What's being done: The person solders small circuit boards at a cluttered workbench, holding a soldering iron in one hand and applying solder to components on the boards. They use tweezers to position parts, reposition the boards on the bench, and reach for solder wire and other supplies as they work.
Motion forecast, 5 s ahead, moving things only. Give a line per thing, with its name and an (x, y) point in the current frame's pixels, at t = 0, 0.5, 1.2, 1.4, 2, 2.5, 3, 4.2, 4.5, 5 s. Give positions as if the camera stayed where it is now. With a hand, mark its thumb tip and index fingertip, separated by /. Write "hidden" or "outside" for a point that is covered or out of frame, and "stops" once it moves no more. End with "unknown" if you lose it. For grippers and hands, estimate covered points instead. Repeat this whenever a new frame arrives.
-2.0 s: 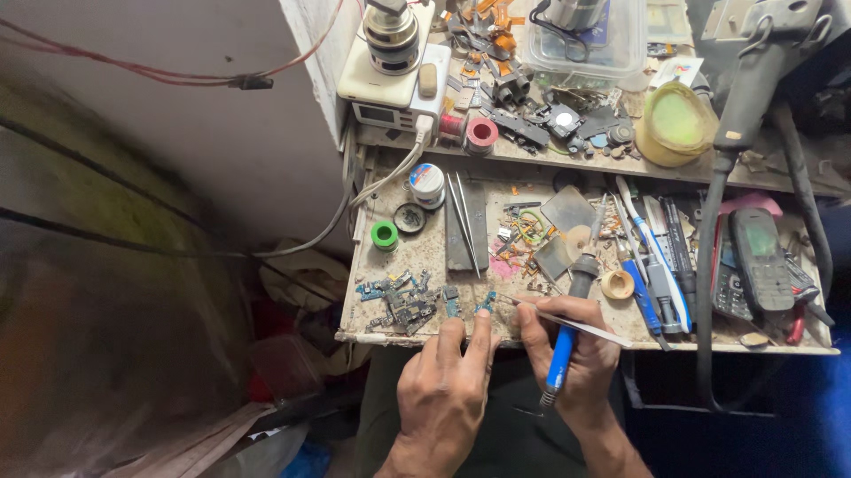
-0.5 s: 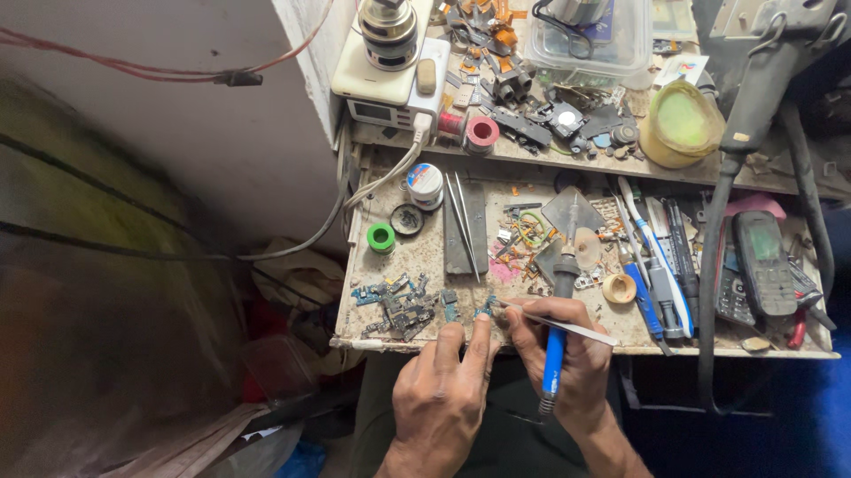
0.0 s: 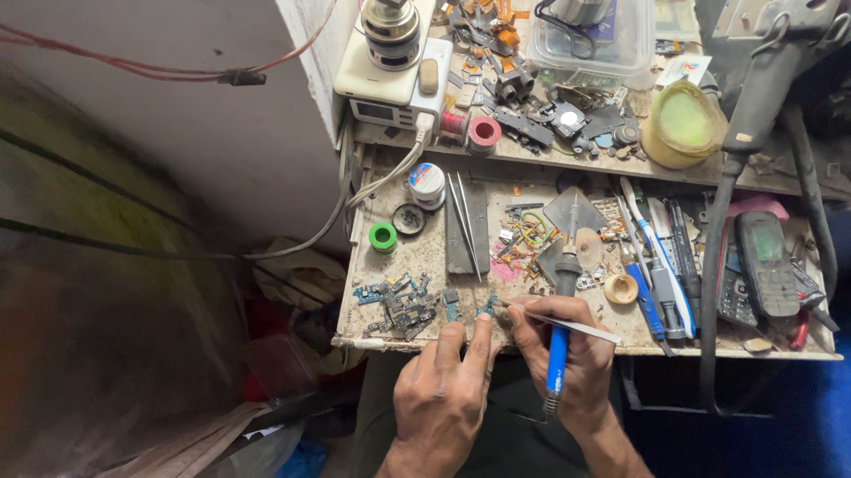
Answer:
blue-handled soldering iron: (561, 325) (565, 330) (566, 331) (566, 332) (572, 334) (580, 339) (582, 339) (596, 333) stops
flat silver tweezers: (564, 323) (565, 324) (567, 325) (567, 326) (569, 327) (573, 331) (576, 330) (582, 329) stops
small blue circuit board: (489, 307) (493, 311) (494, 312) (493, 312) (497, 315) (503, 318) (506, 319) (521, 313) stops
left hand: (498, 351)/(482, 318) (502, 354)/(486, 322) (502, 356)/(487, 323) (504, 355)/(488, 322) (507, 358)/(493, 327) (512, 363)/(495, 329) (516, 362)/(499, 330) (530, 354)/(516, 324) stops
right hand: (512, 317)/(532, 306) (518, 321)/(538, 310) (518, 322)/(538, 311) (519, 321)/(539, 311) (524, 324)/(545, 313) (527, 326)/(548, 316) (530, 328)/(551, 318) (546, 320)/(567, 312) stops

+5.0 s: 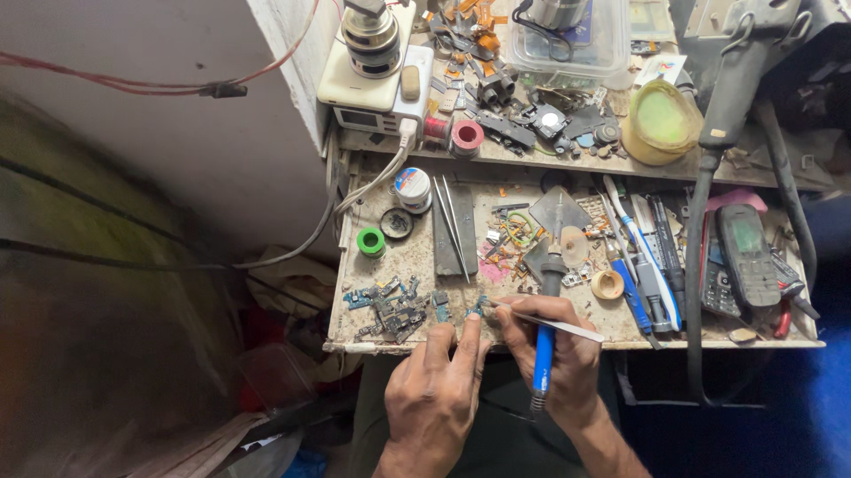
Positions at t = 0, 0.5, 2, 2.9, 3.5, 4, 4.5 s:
blue-handled soldering iron: (547, 325) (547, 328) (639, 408) (593, 383) (594, 381) (600, 376) (618, 377)
flat silver tweezers: (548, 323) (549, 323) (588, 239) stops
small blue circuit board: (477, 308) (478, 309) (480, 331) (469, 318) (471, 316) (479, 310) (493, 312)
left hand: (486, 347)/(472, 318) (486, 351)/(472, 320) (485, 375)/(474, 342) (475, 361)/(463, 329) (474, 358)/(463, 326) (479, 350)/(471, 322) (493, 354)/(486, 325)
right hand: (502, 316)/(519, 307) (502, 317)/(521, 306) (638, 422)/(633, 356) (566, 382)/(573, 350) (564, 379)/(572, 349) (570, 377)/(573, 346) (588, 383)/(592, 350)

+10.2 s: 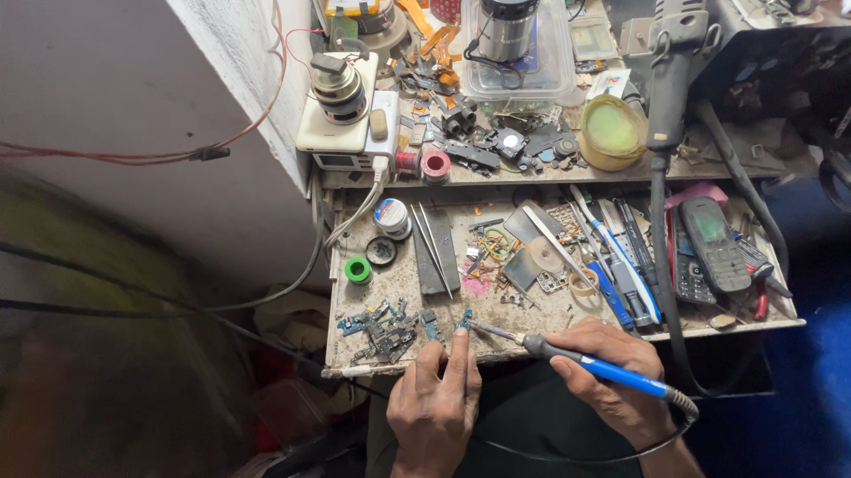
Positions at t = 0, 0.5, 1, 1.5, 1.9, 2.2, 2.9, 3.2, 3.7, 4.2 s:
right hand: (552, 363)/(551, 339) (551, 363)/(550, 339) (550, 362)/(549, 340) (549, 362)/(549, 338) (549, 363)/(550, 338) (549, 362)/(549, 338) (552, 361)/(550, 337) (554, 362)/(554, 341) (570, 364)/(567, 352) (570, 364)/(566, 350)

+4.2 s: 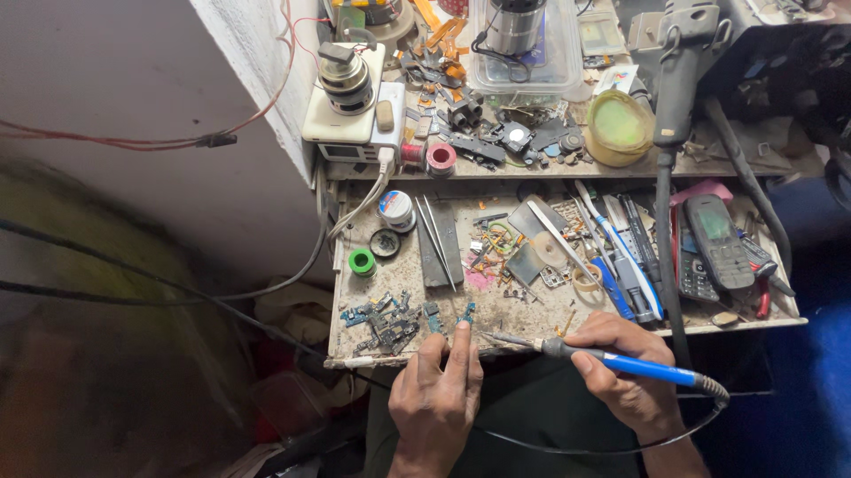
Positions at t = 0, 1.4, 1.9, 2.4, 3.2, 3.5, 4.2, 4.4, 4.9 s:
blue-handled soldering iron: (597, 356) (572, 346) (574, 346) (574, 347) (580, 344) stops
right hand: (575, 357)/(572, 344) (549, 349)/(550, 327) (550, 350)/(551, 328) (551, 348)/(550, 328) (559, 344)/(557, 328) stops

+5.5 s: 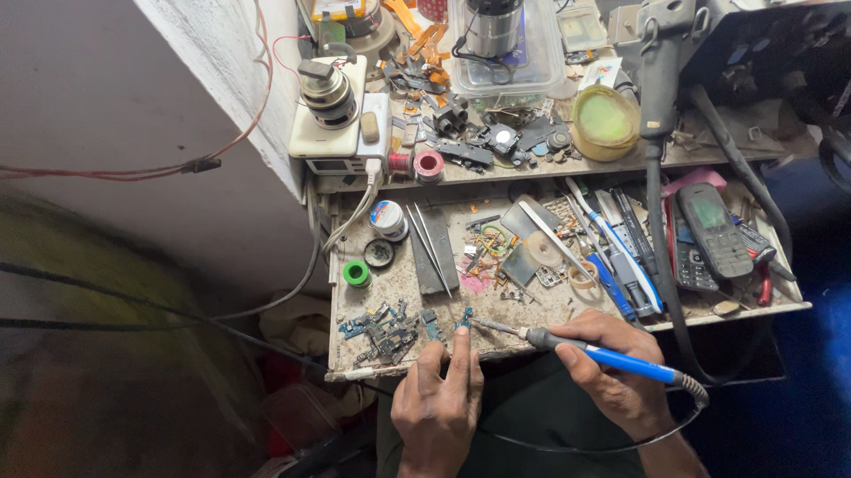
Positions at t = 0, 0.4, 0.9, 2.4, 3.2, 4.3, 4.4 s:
blue-handled soldering iron: (582, 348) (581, 349) (610, 348) (607, 376) (617, 375) stops
small blue circuit board: (465, 317) (465, 319) (466, 322) (471, 332) (470, 337) (474, 329) (475, 331)
left hand: (474, 356)/(461, 329) (472, 356)/(459, 331) (472, 360)/(459, 335) (488, 349)/(459, 349) (457, 347)/(466, 366) (473, 342)/(461, 347) (478, 344)/(464, 352)
right hand: (559, 348)/(556, 331) (558, 348)/(554, 331) (603, 351)/(586, 324) (579, 371)/(580, 355) (593, 365)/(594, 347) stops

